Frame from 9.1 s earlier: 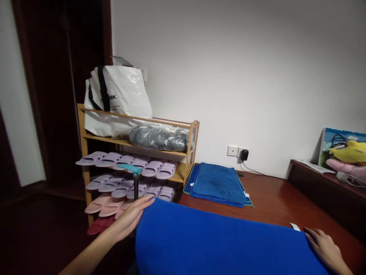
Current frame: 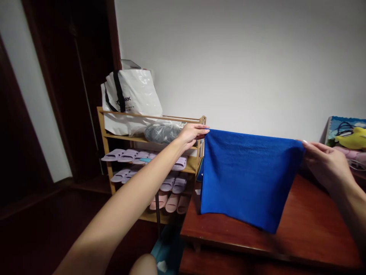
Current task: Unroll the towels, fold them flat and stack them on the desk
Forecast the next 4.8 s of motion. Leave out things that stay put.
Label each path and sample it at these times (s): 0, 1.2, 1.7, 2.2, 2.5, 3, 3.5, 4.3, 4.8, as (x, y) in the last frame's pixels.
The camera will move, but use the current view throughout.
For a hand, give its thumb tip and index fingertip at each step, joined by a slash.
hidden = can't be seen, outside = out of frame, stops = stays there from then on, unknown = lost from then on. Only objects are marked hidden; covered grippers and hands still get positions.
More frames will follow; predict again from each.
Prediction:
blue towel: (246, 177) (237, 172) (248, 180) (247, 212) (232, 212) (225, 197) (226, 205) (228, 221) (228, 233)
stack of folded blue towels: hidden hidden hidden (226, 166) (226, 166) (226, 166) (225, 167) (226, 176) (228, 188)
left hand: (210, 133)/(210, 129) (198, 127)/(197, 127) (201, 130)/(196, 130) (198, 156)/(195, 154) (202, 170)/(204, 170) (203, 175)/(206, 174) (218, 183)/(216, 175) (218, 197)/(216, 186) (216, 219)/(216, 202)

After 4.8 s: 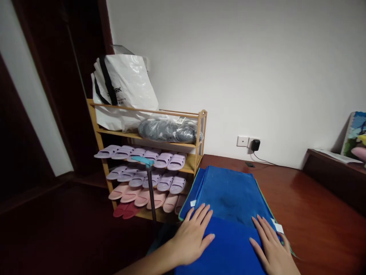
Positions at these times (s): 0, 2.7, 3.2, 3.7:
blue towel: (229, 252) (262, 207) (261, 173) (259, 209)
stack of folded blue towels: (230, 197) hidden (238, 262) hidden
left hand: (214, 235)/(215, 212) (195, 114)/(190, 120) (199, 112)/(193, 116) (201, 112)/(195, 123)

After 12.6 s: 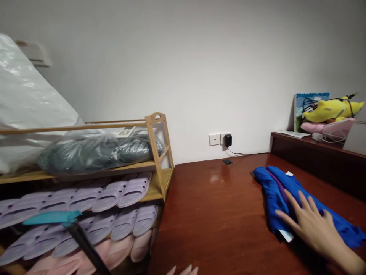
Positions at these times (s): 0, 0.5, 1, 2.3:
rolled blue towel: (272, 199) (265, 168) (262, 180) (236, 268)
rolled purple towel: (283, 191) (280, 170) (286, 177) (286, 177)
rolled blue towel: (312, 200) (294, 170) stops
right hand: (281, 212)/(280, 192) (275, 183)/(274, 173) (265, 207)/(263, 200) outside/(250, 270)

